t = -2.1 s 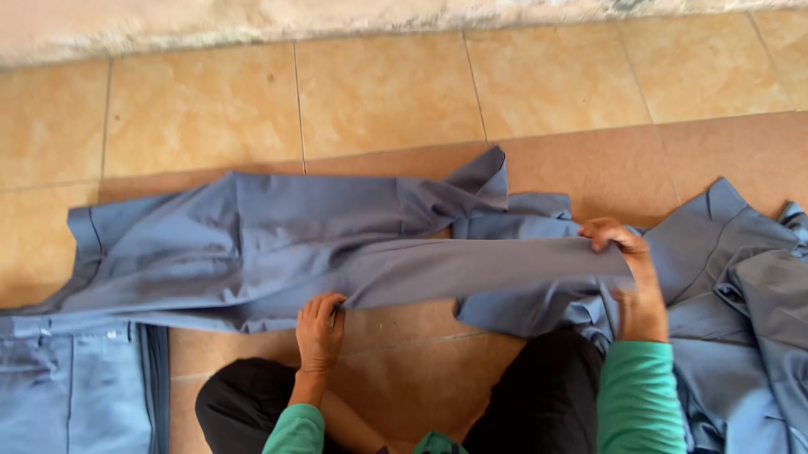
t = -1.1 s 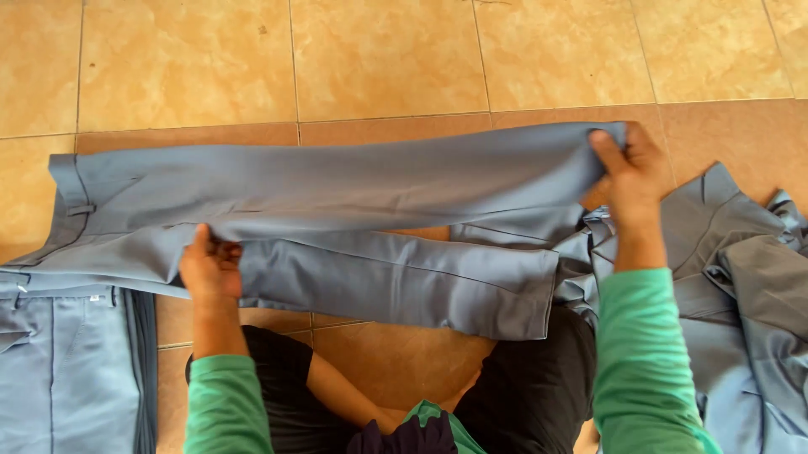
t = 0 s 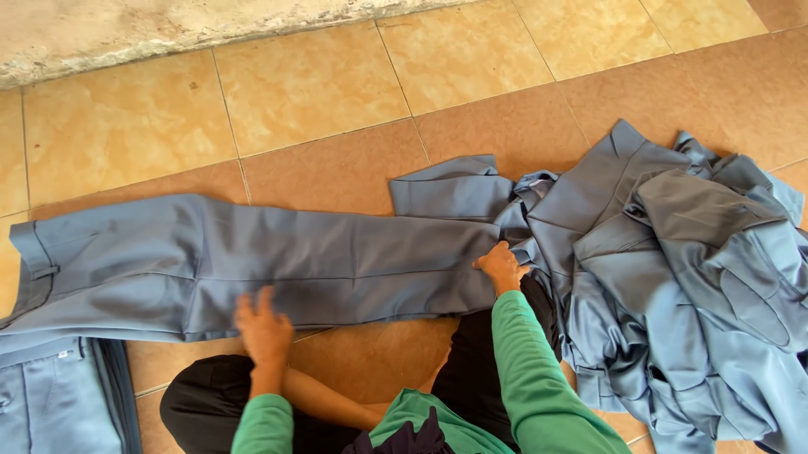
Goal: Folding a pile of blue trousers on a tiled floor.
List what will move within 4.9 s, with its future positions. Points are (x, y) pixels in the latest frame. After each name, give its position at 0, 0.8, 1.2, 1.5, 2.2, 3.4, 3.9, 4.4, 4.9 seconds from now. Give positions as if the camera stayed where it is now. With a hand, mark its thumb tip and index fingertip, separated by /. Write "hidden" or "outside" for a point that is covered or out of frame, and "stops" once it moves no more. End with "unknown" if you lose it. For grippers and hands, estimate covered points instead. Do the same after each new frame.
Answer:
blue trousers: (259, 267) (312, 242) (321, 239) (324, 237) (289, 250) (285, 244) (397, 225) (389, 223) (395, 228)
left hand: (280, 317)/(266, 289) (383, 284)/(385, 274) (381, 292)/(378, 295) (397, 293)/(405, 263) (450, 319)/(447, 300) (379, 202)/(368, 187) (652, 291)/(653, 233) (200, 303)/(173, 309) (128, 269)/(92, 265)
right hand: (473, 264)/(498, 249) (547, 232)/(560, 216) (554, 235)/(565, 216) (543, 225)/(551, 219) (372, 198)/(368, 157) (463, 223)/(460, 221) (494, 194)/(489, 195) (628, 199)/(608, 198) (611, 223)/(626, 188)

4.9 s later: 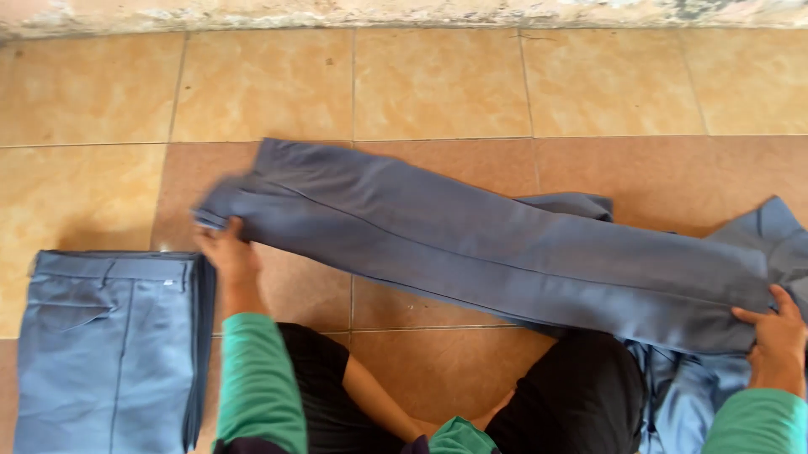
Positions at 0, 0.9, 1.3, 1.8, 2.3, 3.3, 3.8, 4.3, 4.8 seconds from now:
blue trousers: (480, 252) (413, 257) (411, 253) (440, 259) (373, 253) (401, 273) (400, 265) (395, 262) (444, 248)
left hand: (235, 222)/(210, 212) (467, 322)/(470, 309) (464, 313)/(460, 318) (481, 336)/(508, 310) (499, 385)/(496, 377) (491, 367)/(478, 341) (341, 289)/(317, 285) (361, 266)/(355, 242) (399, 205)/(398, 186)
right hand: (738, 316)/(772, 282) (680, 317)/(699, 317) (667, 308)/(680, 306) (740, 292)/(729, 270) (475, 259)/(484, 235) (390, 274)/(407, 228) (422, 348)/(429, 308) (419, 344)/(432, 298) (483, 323)/(492, 294)

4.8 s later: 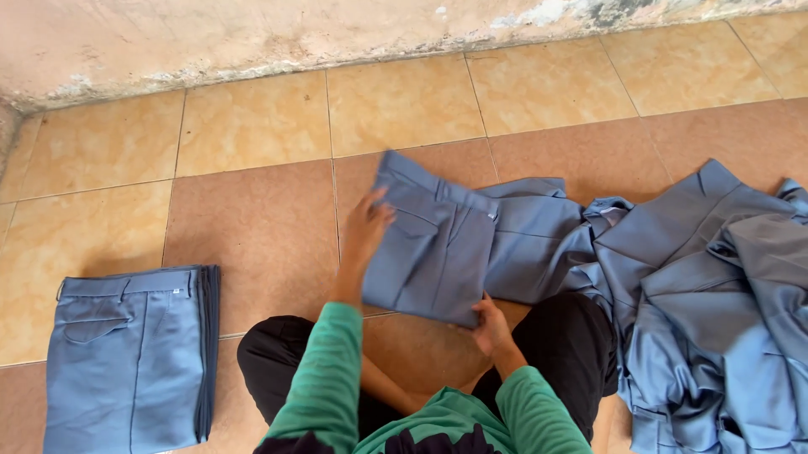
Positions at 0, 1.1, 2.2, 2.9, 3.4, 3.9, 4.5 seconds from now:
blue trousers: (429, 242) (443, 260) (433, 264) (430, 272) (430, 272) (437, 278) (338, 265)
left hand: (384, 206)/(382, 191) (397, 301)/(376, 300) (368, 275)/(365, 285) (408, 272)/(402, 247) (359, 263)/(344, 250) (386, 288)/(375, 295) (269, 255)/(251, 237)
right hand: (470, 302)/(478, 281) (494, 317)/(503, 309) (485, 273)/(497, 274) (479, 266)/(495, 245) (478, 256)/(483, 239) (476, 275)/(498, 271) (378, 255)/(386, 238)

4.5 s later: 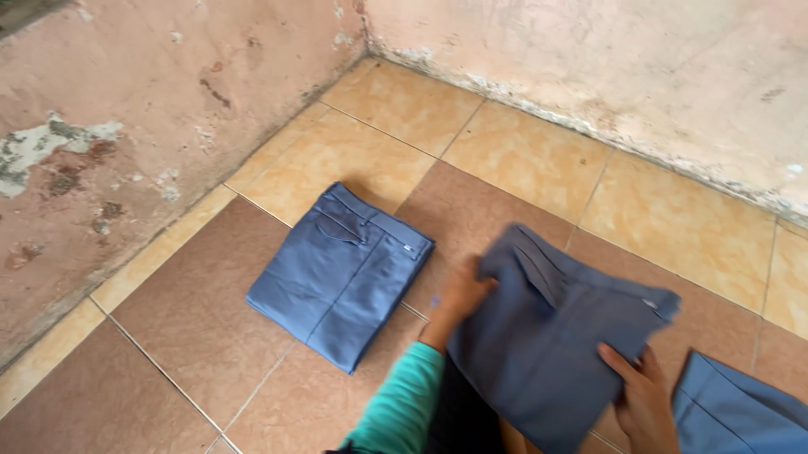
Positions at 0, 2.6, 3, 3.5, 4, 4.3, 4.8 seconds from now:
blue trousers: (555, 334) hidden hidden hidden hidden hidden (494, 267)
blue trousers: hidden outside outside outside outside outside (704, 396)
left hand: (490, 285)/(480, 261) outside/(668, 453) (705, 451)/(688, 417) (624, 351)/(624, 336) (629, 444)/(642, 442) (674, 358)/(666, 357) (491, 297)/(484, 292)
right hand: (608, 352)/(615, 339) outside outside outside outside outside (563, 344)/(570, 323)

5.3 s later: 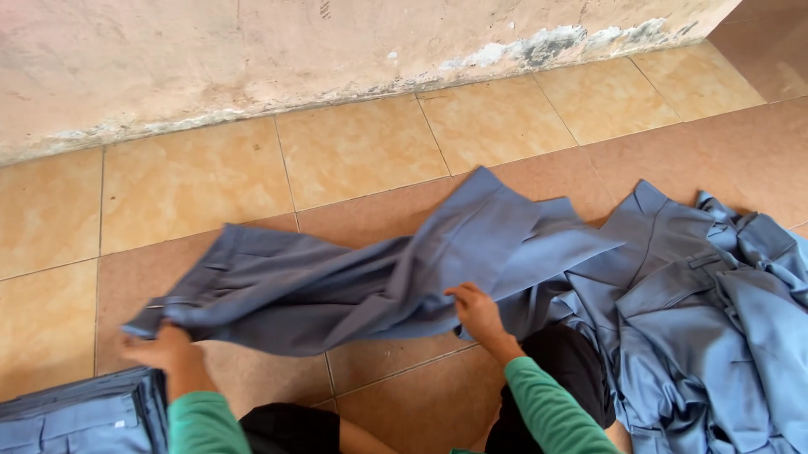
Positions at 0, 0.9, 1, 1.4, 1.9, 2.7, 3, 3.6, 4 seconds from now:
blue trousers: (391, 277) (382, 276) (382, 272) (387, 273) (401, 223) (427, 276) (409, 279) (407, 284) (325, 280)
left hand: (161, 328)/(125, 332) (293, 306)/(293, 296) (291, 292)/(290, 283) (331, 260)/(326, 254) (311, 229)/(309, 215) (246, 318)/(212, 339) (169, 317)/(139, 314) (196, 334)/(142, 348) (112, 301)/(112, 317)
right hand: (458, 299)/(447, 293) (465, 199)/(473, 187) (475, 198)/(483, 195) (535, 217)/(544, 212) (581, 182)/(584, 168) (615, 298)/(617, 281) (606, 302)/(610, 272) (628, 290)/(634, 277) (575, 303)/(580, 280)

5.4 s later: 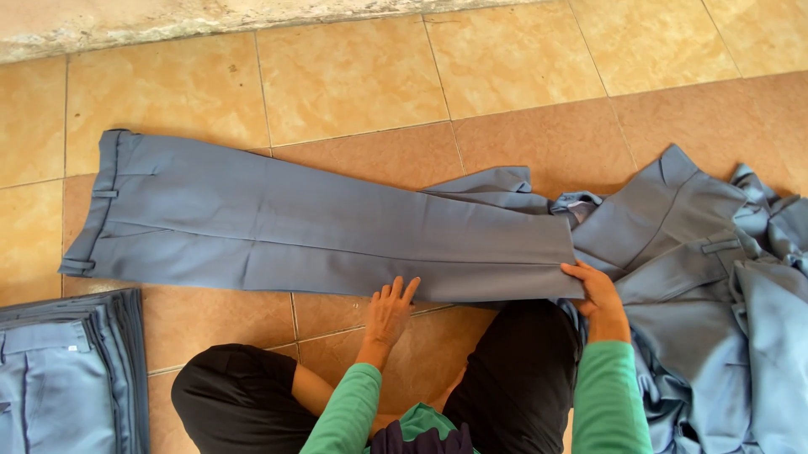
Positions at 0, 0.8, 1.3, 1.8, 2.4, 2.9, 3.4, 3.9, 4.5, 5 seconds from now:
blue trousers: (328, 230) (297, 253) (302, 239) (324, 240) (329, 271) (343, 259) (339, 272) (340, 278) (373, 278) (345, 317)
left hand: (410, 305)/(412, 282) (404, 330)/(411, 322) (311, 277)/(310, 273) (353, 313)/(343, 279) (392, 335)/(397, 349) (267, 291)/(258, 285) (273, 312)/(266, 295) (369, 213)/(350, 184) (331, 319)/(310, 337) (274, 353)/(211, 343)
right hand: (562, 263)/(574, 256) (406, 258)/(416, 238) (459, 270)/(470, 262) (483, 271)/(485, 266) (307, 287)/(306, 260) (368, 353)/(361, 314) (379, 350)/(372, 304) (410, 336)/(405, 319) (419, 335)/(414, 324) (416, 288)/(414, 283)

